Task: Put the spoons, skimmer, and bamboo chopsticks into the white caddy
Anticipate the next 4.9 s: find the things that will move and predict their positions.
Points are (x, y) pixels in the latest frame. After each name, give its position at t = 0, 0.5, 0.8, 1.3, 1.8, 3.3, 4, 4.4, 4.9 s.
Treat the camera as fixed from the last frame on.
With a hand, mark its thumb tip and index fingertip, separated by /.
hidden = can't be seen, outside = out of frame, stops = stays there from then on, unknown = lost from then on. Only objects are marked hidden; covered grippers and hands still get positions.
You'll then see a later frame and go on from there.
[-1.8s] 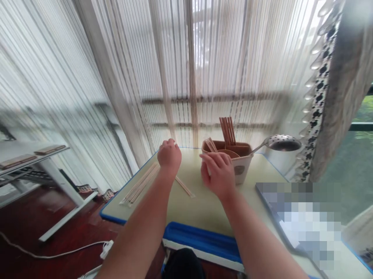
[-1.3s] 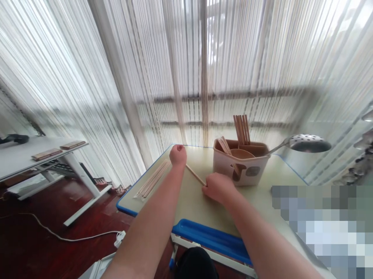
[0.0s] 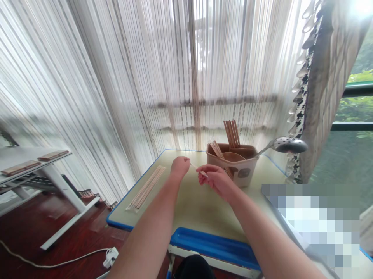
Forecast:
wrapped bamboo chopsticks: (197, 169) (208, 162) (215, 160) (202, 148) (198, 140) (210, 138) (214, 151) (210, 150) (210, 150)
left hand: (191, 162)/(191, 161) (204, 166)/(209, 166) (213, 167)/(214, 167) (204, 150)/(202, 150) (206, 147)/(205, 147) (213, 141)/(210, 137) (213, 143)/(209, 140) (201, 127)/(193, 124) (162, 178)/(161, 178)
right hand: (204, 176)/(198, 172) (213, 157)/(209, 154) (223, 152)/(218, 147) (209, 166)/(209, 160) (220, 158)/(219, 150) (234, 159)/(230, 164) (234, 157)/(229, 159) (223, 166)/(221, 157) (194, 189)/(189, 180)

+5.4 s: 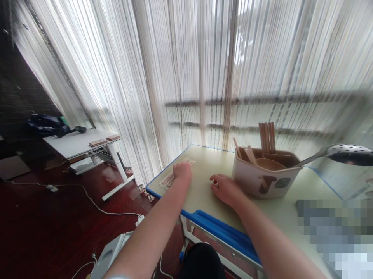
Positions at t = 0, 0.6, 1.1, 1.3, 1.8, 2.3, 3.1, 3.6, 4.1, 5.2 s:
wrapped bamboo chopsticks: (177, 173) (191, 158) (199, 167) (204, 174) (237, 150) (237, 141) (239, 146) stops
left hand: (186, 166)/(188, 168) (188, 152)/(189, 152) (197, 155)/(195, 156) (204, 160)/(203, 161) (228, 153)/(233, 148) (238, 124)/(236, 125) (243, 129)/(241, 132) (236, 134)/(237, 129) (237, 130)/(235, 124) (192, 169)/(193, 170)
right hand: (214, 183)/(210, 181) (211, 183)/(208, 181) (205, 187)/(198, 172) (204, 183)/(199, 180) (247, 162)/(257, 146) (261, 159)/(265, 149) (266, 158)/(262, 154) (265, 157)/(260, 155) (262, 157)/(257, 155) (215, 177)/(211, 171)

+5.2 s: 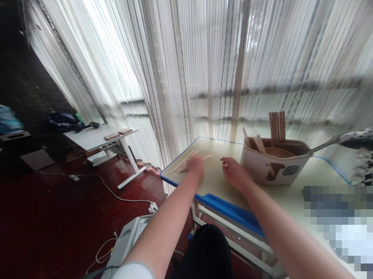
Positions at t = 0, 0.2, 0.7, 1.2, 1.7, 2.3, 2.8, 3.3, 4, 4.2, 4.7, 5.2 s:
wrapped bamboo chopsticks: (198, 161) (211, 162) (216, 152) (239, 136) (271, 110) (256, 117) (255, 127) (246, 138) stops
wrapped bamboo chopsticks: hidden hidden (185, 164) (185, 164) (185, 164) (185, 164) (185, 164) (185, 164) (187, 165) (196, 167) (210, 163) (217, 152)
left hand: (201, 160)/(202, 161) (214, 161)/(216, 160) (210, 154)/(206, 146) (214, 121)/(213, 118) (257, 87)/(253, 91) (255, 97)/(252, 98) (258, 114)/(253, 113) (256, 106)/(252, 103) (197, 162)/(198, 162) (200, 162)/(201, 161) (211, 165)/(212, 162) (215, 159)/(210, 147)
right hand: (225, 166)/(221, 160) (227, 164)/(227, 155) (231, 158)/(233, 162) (274, 143)/(269, 146) (287, 146)/(295, 135) (276, 148)/(276, 140) (276, 147)/(276, 141) (267, 151)/(268, 143) (225, 168)/(224, 163) (224, 168)/(224, 164) (223, 168)/(219, 161) (234, 157)/(234, 154)

